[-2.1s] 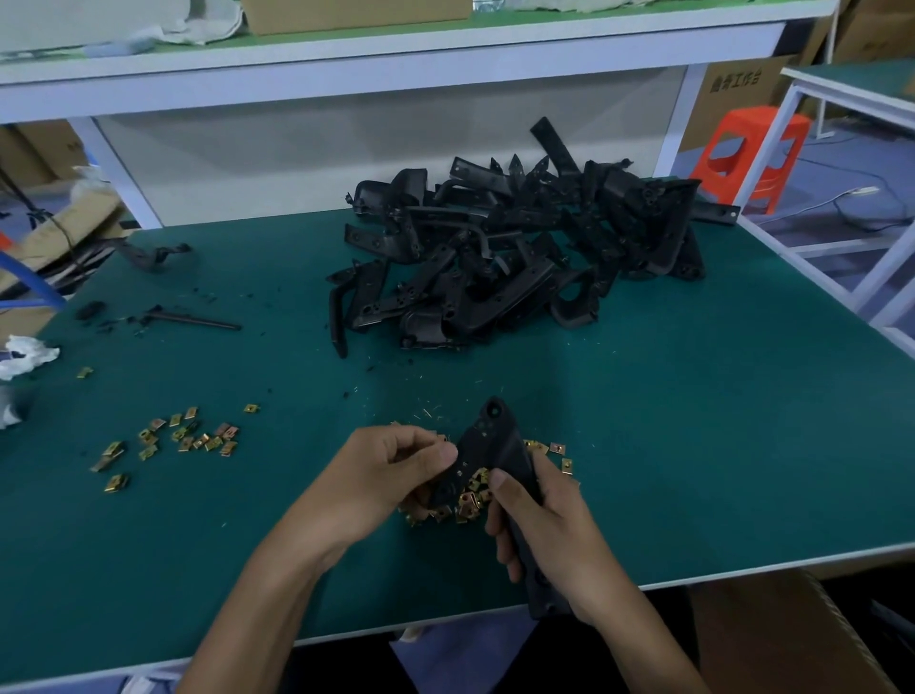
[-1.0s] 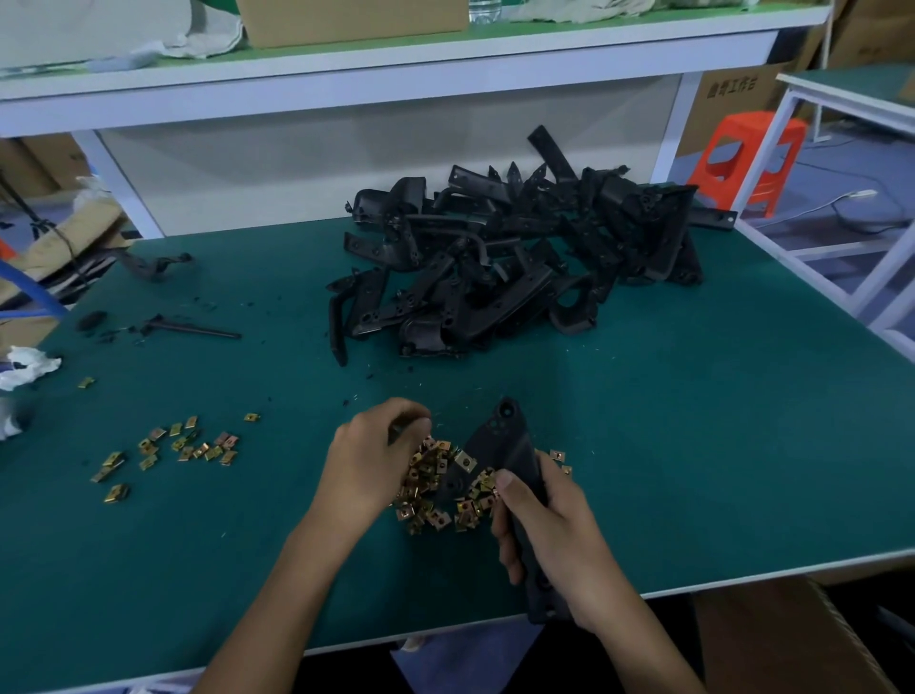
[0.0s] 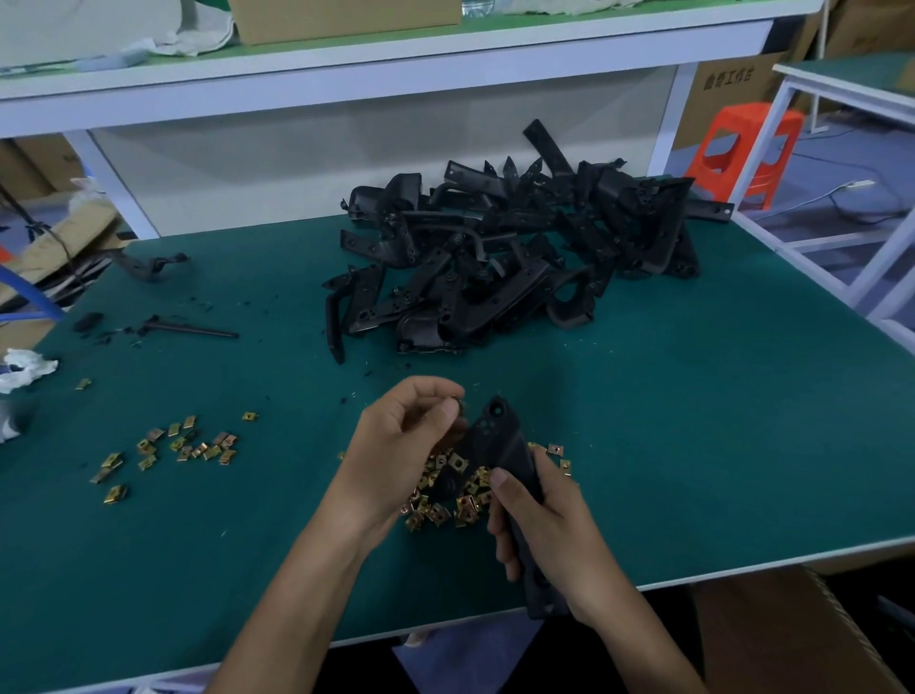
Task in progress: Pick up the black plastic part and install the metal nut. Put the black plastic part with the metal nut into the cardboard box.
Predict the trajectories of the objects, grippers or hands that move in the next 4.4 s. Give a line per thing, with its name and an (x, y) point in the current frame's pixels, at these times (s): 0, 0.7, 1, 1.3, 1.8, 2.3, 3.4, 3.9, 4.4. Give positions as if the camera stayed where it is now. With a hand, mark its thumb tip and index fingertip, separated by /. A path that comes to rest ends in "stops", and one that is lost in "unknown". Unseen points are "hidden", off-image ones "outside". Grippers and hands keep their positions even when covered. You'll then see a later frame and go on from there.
black plastic part: (515, 479) (513, 478) (510, 477) (507, 476) (530, 482) (821, 684) hidden hidden hidden
black plastic part: (503, 295) (503, 295) (503, 295) (503, 295) (503, 295) (503, 295) (503, 295) (475, 293) (552, 291)
brass clip nut: (460, 406) (474, 412) (475, 414) (478, 427) (499, 427) (823, 551) hidden hidden hidden
left hand: (452, 406)/(465, 395) (464, 412)/(476, 401) (468, 417)/(473, 407) (473, 427)/(475, 413) (508, 453)/(510, 424) (866, 609)/(828, 560) (383, 503)/(392, 487) (341, 529)/(349, 507) (418, 479)/(432, 466)
right hand: (494, 471)/(499, 487) (490, 471)/(496, 486) (490, 470)/(493, 480) (487, 470)/(494, 479) (507, 476)/(507, 480) outside/(825, 689) (499, 334)/(495, 306) (447, 331)/(498, 321) (540, 300)/(557, 311)

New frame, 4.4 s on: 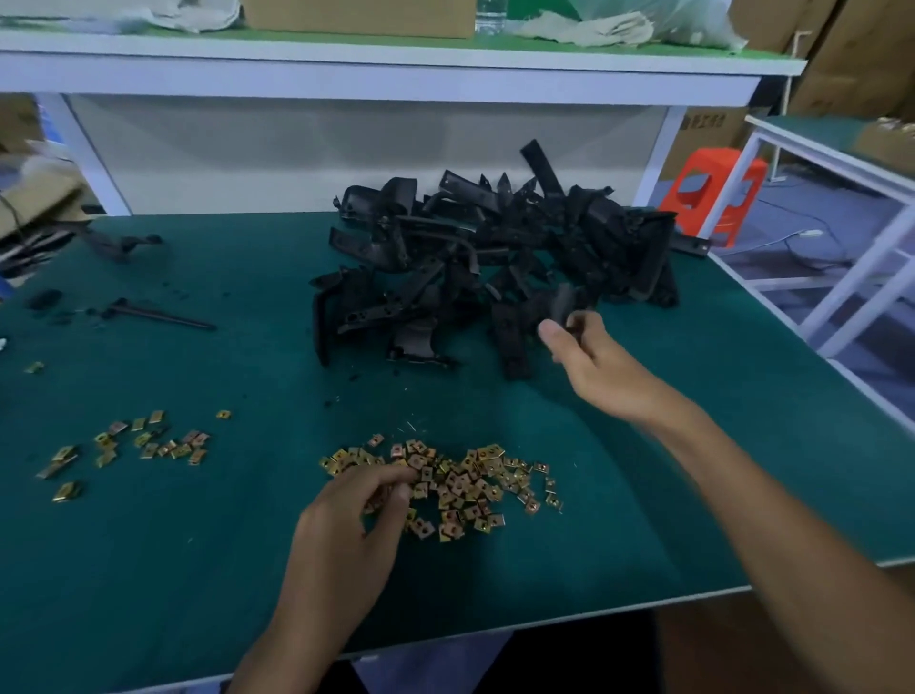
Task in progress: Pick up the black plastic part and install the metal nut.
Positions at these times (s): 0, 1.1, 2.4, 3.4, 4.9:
black plastic part: (555, 310) (556, 521) (522, 545) (502, 526) (522, 543)
brass clip nut: hidden (477, 416) (482, 469) (477, 475) hidden
left hand: (408, 491)/(423, 478) (471, 417)/(489, 415) (474, 464)/(492, 460) (383, 431)/(389, 430) (515, 461)/(530, 455)
right hand: (542, 319)/(552, 330) (534, 484)/(515, 498) (487, 508)/(480, 541) (487, 506)/(485, 541) (486, 509)/(480, 547)

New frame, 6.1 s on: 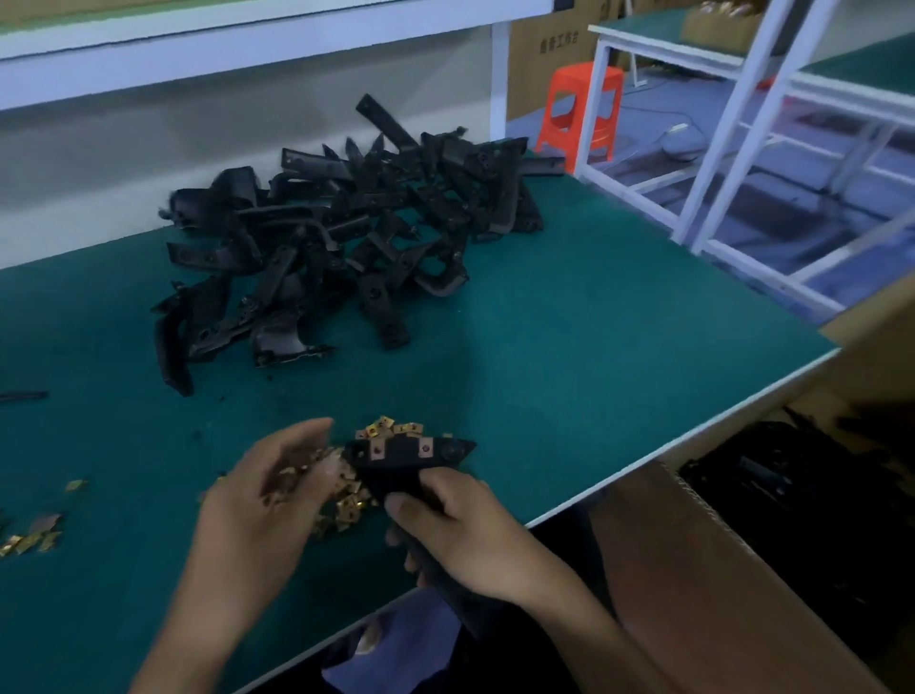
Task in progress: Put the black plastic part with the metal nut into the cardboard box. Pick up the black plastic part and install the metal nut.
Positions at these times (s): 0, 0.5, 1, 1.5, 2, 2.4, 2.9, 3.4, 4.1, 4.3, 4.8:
black plastic part: (380, 309) (380, 309) (380, 309) (383, 289) (472, 369) (468, 433) (461, 549) (435, 561) (456, 473) stops

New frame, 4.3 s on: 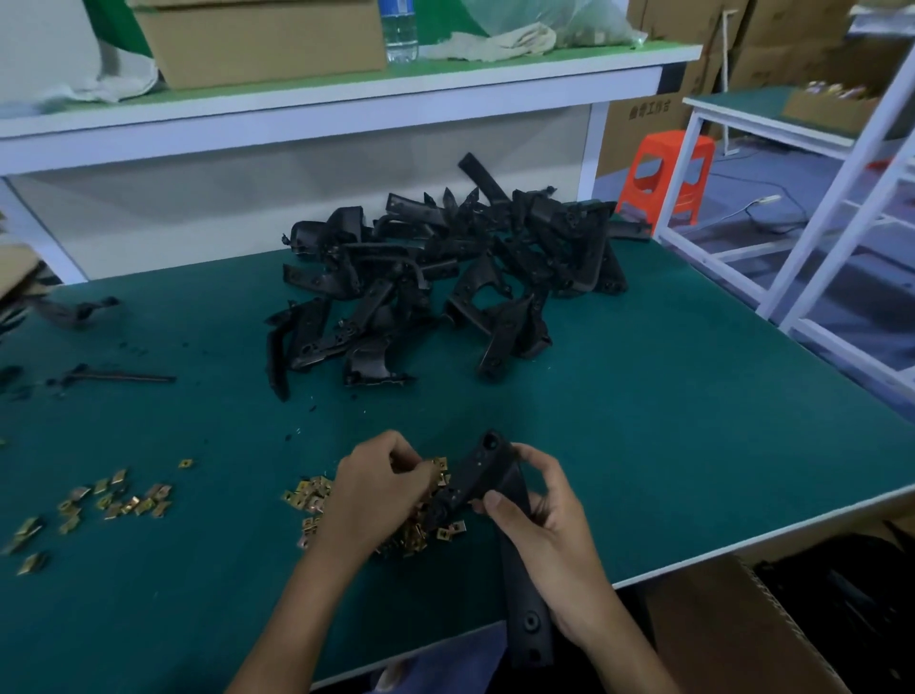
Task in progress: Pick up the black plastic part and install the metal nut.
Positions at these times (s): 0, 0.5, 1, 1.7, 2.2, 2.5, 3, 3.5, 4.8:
black plastic part: (513, 522) (512, 522) (504, 518) (507, 515) (500, 522) (488, 532) (447, 547) (453, 550) (455, 538)
brass clip nut: hidden hidden hidden hidden hidden (385, 497) (383, 498) (395, 507) (401, 518)
left hand: (431, 465)/(418, 474) (389, 485)/(392, 479) (441, 539)/(433, 541) (436, 539)/(418, 529) (385, 501)/(401, 487) (375, 499)/(384, 496) (375, 499)/(380, 483) (390, 507)/(396, 489) (358, 506)/(369, 500)
right hand: (482, 493)/(503, 452) (485, 491)/(502, 452) (482, 494)/(500, 453) (482, 492)/(499, 449) (474, 491)/(480, 453) (451, 511)/(464, 472) (422, 520)/(433, 472) (425, 527)/(439, 471) (424, 523)/(445, 484)

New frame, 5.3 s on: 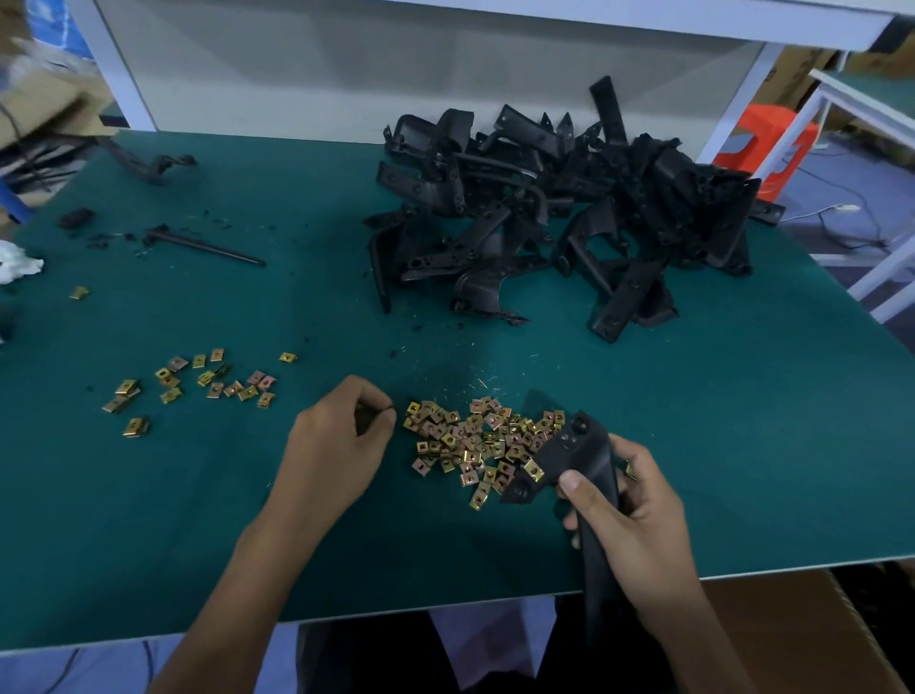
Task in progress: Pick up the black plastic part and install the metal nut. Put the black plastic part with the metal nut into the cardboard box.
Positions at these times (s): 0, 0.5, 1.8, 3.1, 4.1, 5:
black plastic part: (596, 504) (590, 509) (592, 515) (592, 515) (621, 550) hidden
brass clip nut: (392, 411) (537, 426) (550, 425) (550, 436) (599, 462) hidden
left hand: (388, 410)/(389, 409) (528, 422)/(531, 422) (539, 424)/(554, 415) (538, 430)/(557, 426) (615, 485)/(604, 449) (464, 457)/(476, 451)
right hand: (565, 480)/(582, 444) (558, 481)/(575, 443) (560, 480)/(576, 440) (561, 479)/(571, 433) (606, 559)/(613, 513) (715, 398)/(710, 381)

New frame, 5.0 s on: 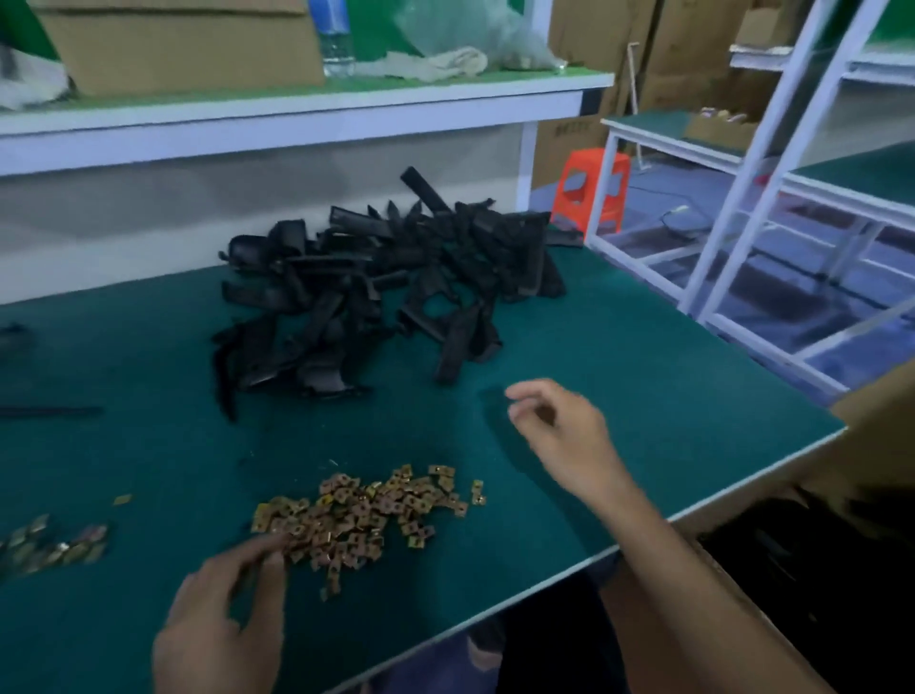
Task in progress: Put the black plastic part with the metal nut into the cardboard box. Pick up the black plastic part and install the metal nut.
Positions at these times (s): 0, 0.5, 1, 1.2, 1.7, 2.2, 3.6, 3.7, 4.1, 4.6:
black plastic part: (457, 343) (479, 311) (514, 290) (488, 336) (480, 545) (432, 538) (425, 547) (421, 549) stops
black plastic part: (488, 341) (469, 373) (447, 408) (426, 400) stops
brass clip nut: hidden hidden hidden hidden (311, 466) (294, 463) (310, 477) (323, 481) (370, 462) (387, 474)
left hand: (280, 545)/(289, 535) (227, 587)/(231, 565) (249, 523)/(248, 502) (302, 474)/(304, 452) (306, 468)/(306, 471) (286, 466)/(289, 464) (307, 481)/(308, 469) (316, 490)/(321, 469) (366, 460)/(371, 453) (375, 475)/(393, 462)
right hand: (518, 412)/(505, 399) (455, 324)/(501, 281) (493, 313)/(514, 299) (457, 349)/(476, 348) (441, 567)/(429, 547) (412, 540)/(398, 534) (403, 540)/(389, 531) (401, 542)/(387, 534) (402, 545)/(383, 538) (403, 533)/(407, 574)

